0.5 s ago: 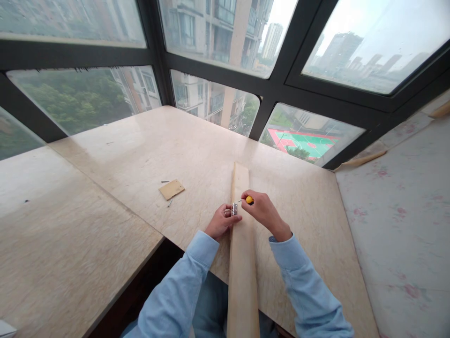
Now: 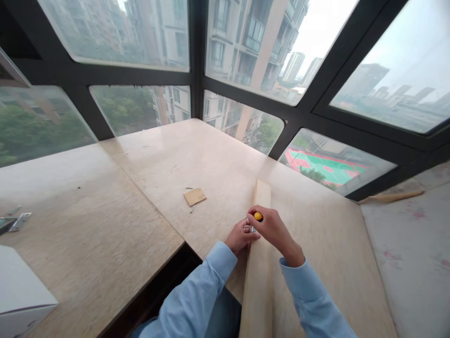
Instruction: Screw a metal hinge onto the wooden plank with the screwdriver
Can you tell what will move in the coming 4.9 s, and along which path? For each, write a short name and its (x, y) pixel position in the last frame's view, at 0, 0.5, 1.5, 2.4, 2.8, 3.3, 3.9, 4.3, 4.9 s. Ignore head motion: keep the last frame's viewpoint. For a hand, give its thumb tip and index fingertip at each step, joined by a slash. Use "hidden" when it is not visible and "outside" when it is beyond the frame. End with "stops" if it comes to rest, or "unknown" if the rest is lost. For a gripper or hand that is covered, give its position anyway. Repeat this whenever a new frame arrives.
yellow and black screwdriver: (258, 216) (212, 195) (216, 178) (305, 249) (319, 238) (301, 215) (294, 215) (290, 215) (291, 218)
small metal hinge: (250, 227) hidden hidden (255, 224) stops
long wooden plank: (259, 258) (259, 258) (259, 258) (259, 258) (254, 269) (260, 269) (264, 275) stops
small metal screw: hidden (210, 205) (207, 187) stops
right hand: (250, 215)/(248, 218) (213, 200)/(211, 202) (213, 183)/(212, 185) (325, 240)/(321, 235) (328, 239)/(331, 225) (307, 216)/(309, 203) (297, 217)/(298, 205) (293, 215)/(293, 204) (294, 219)/(300, 204)

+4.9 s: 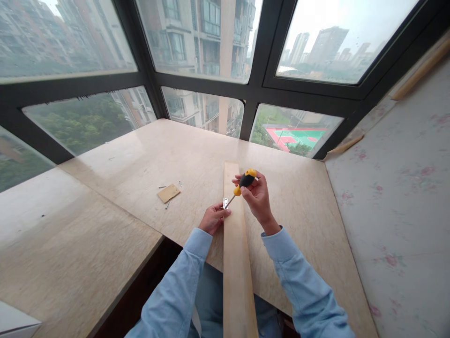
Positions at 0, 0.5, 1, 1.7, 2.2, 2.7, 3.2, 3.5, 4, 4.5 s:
right hand: (241, 187)/(248, 173) (243, 188)/(249, 169) (244, 189)/(247, 170) (239, 187)/(248, 176) (241, 186)/(252, 174) (246, 184)/(258, 172) (246, 185)/(256, 169) (249, 186)/(253, 170) (246, 187)/(252, 167) (246, 184)/(254, 175)

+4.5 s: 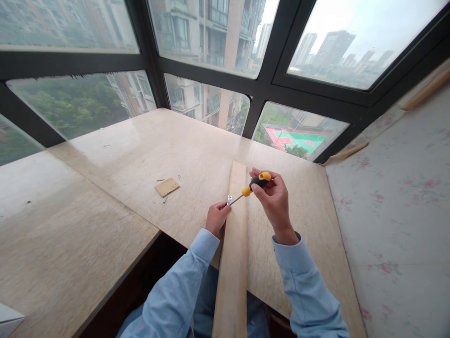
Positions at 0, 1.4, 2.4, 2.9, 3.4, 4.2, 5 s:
right hand: (254, 184)/(261, 174) (255, 187)/(266, 163) (254, 186)/(257, 172) (250, 186)/(261, 170) (252, 184)/(264, 173) (249, 185)/(256, 172) (258, 183)/(262, 171)

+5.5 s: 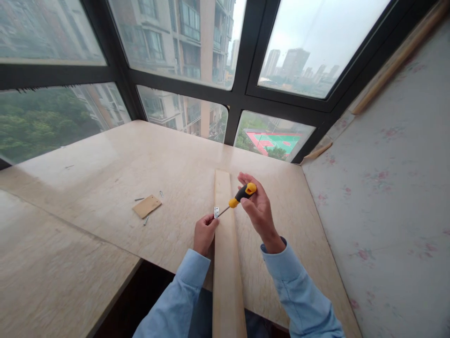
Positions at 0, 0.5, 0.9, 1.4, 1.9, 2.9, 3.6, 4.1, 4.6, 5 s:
yellow and black screwdriver: (237, 199) (238, 200) (237, 200) (238, 199) (238, 200) (240, 199) (241, 200) (228, 207) (224, 211) (224, 214)
right hand: (240, 196)/(245, 177) (237, 199)/(247, 176) (238, 197)/(245, 182) (239, 196)/(246, 177) (239, 196)/(244, 178) (233, 195)/(252, 189) (244, 196)/(247, 183) (221, 210)/(223, 210) (219, 215)/(219, 214) (220, 218)/(213, 210)

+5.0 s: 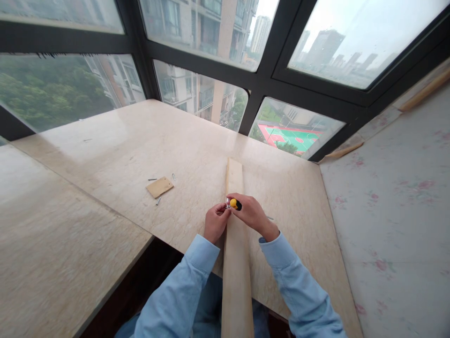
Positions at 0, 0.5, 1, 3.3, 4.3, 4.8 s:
yellow and black screwdriver: (236, 204) (238, 202) (236, 206) (162, 169) (222, 192) (279, 232)
right hand: (232, 207)/(225, 198) (233, 205)/(231, 203) (233, 208)/(228, 205) (170, 177)/(170, 175) (210, 196)/(214, 190) (269, 226)/(262, 206)

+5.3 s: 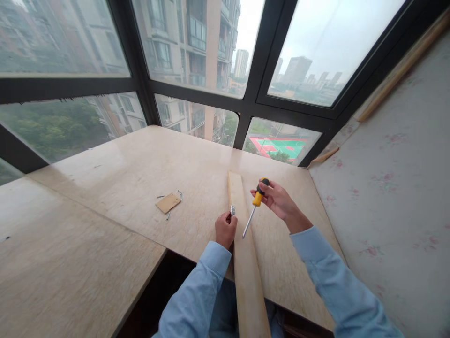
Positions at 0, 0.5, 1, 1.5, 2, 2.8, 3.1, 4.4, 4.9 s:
yellow and black screwdriver: (258, 198) (199, 191) (195, 195) stops
small metal hinge: (233, 210) (232, 210) (232, 211) (231, 211) (232, 210) (231, 207) (226, 201) (162, 188) (166, 187)
right hand: (258, 184)/(260, 185) (192, 182)/(200, 181) (190, 184)/(199, 184) (232, 208)/(230, 202) (234, 215)/(233, 209) (233, 213)/(234, 205) (229, 206)/(228, 197) (167, 188)/(171, 182) (246, 197)/(247, 198)

